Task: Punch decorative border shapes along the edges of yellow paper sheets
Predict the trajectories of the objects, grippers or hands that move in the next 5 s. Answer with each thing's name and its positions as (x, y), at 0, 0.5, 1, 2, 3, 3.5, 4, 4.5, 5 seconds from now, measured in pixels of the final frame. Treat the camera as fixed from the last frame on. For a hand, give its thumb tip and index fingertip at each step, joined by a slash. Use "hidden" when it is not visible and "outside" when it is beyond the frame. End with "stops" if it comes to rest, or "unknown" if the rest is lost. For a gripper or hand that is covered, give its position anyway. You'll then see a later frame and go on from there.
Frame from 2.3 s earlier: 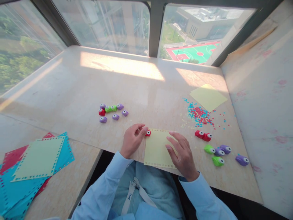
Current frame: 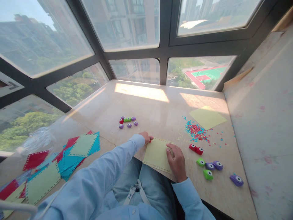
yellow paper sheet with punched borders: (158, 155) (158, 156) (156, 156) (153, 154) (143, 154) (143, 154) (157, 155) (159, 153) (159, 153)
red craft punch: (150, 141) (150, 140) (151, 140) (146, 137) (140, 139) (157, 145) (180, 153) (178, 148) (177, 147)
left hand: (152, 139)/(148, 140) (152, 137)/(149, 135) (153, 135)/(151, 133) (147, 132)/(146, 138) (136, 135)/(141, 140) (148, 145)/(152, 148) (168, 156)/(167, 142) stops
right hand: (168, 149)/(166, 146) (168, 149)/(165, 146) (167, 149)/(165, 147) (168, 149)/(166, 147) (139, 145)/(140, 136) (154, 147)/(159, 142) (179, 154)/(180, 148) (178, 150)/(177, 143) (176, 149)/(176, 142)

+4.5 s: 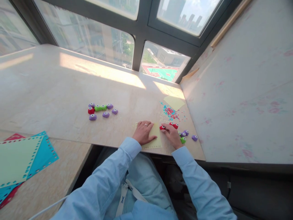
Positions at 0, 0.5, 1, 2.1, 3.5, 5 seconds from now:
right hand: (163, 129)/(161, 124) (162, 129)/(160, 124) (158, 129)/(158, 125) (161, 128)/(160, 126) (159, 128)/(160, 126) (156, 129)/(160, 125)

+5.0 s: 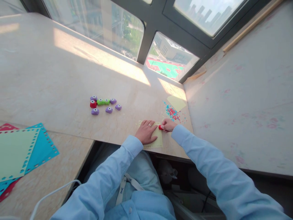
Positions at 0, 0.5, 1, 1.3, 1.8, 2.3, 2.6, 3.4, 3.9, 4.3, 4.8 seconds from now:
red craft punch: (161, 127) (161, 128) (165, 127) (167, 127) stops
purple craft punch: (109, 110) (109, 110) (109, 110) (109, 110) (109, 110) (109, 110) (109, 110) (130, 129) (138, 122) (140, 124) (140, 124)
right hand: (158, 128)/(162, 125) (160, 125)/(162, 125) (166, 128)/(162, 126) (167, 127)/(165, 124) (159, 134)/(155, 131) (161, 134)/(158, 130) (163, 133)/(161, 130) (163, 132)/(161, 131) (164, 134)/(161, 133) (167, 137)/(166, 132) (170, 136)/(168, 134)

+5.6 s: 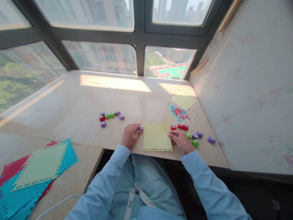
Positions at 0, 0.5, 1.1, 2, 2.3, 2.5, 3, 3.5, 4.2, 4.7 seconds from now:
right hand: (167, 135)/(166, 134) (166, 134)/(166, 133) (166, 134)/(166, 133) (167, 134)/(166, 133) (167, 134)/(167, 133) (167, 134)/(166, 133) (165, 132)/(165, 134) (155, 136)/(152, 132) stops

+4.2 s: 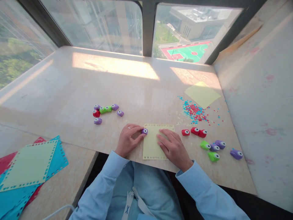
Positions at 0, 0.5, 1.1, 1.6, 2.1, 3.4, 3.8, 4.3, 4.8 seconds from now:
left hand: (144, 134)/(145, 129) (144, 132)/(145, 128) (144, 132)/(143, 124) (147, 124)/(140, 125) (149, 125)/(141, 127) (150, 125)/(145, 123) (149, 125)/(146, 125) stops
right hand: (160, 142)/(156, 137) (160, 142)/(156, 136) (163, 140)/(158, 135) (167, 139)/(162, 135) (169, 139)/(164, 136) (167, 139)/(163, 139) (171, 139)/(166, 138) (170, 139)/(165, 138) (168, 138)/(164, 138)

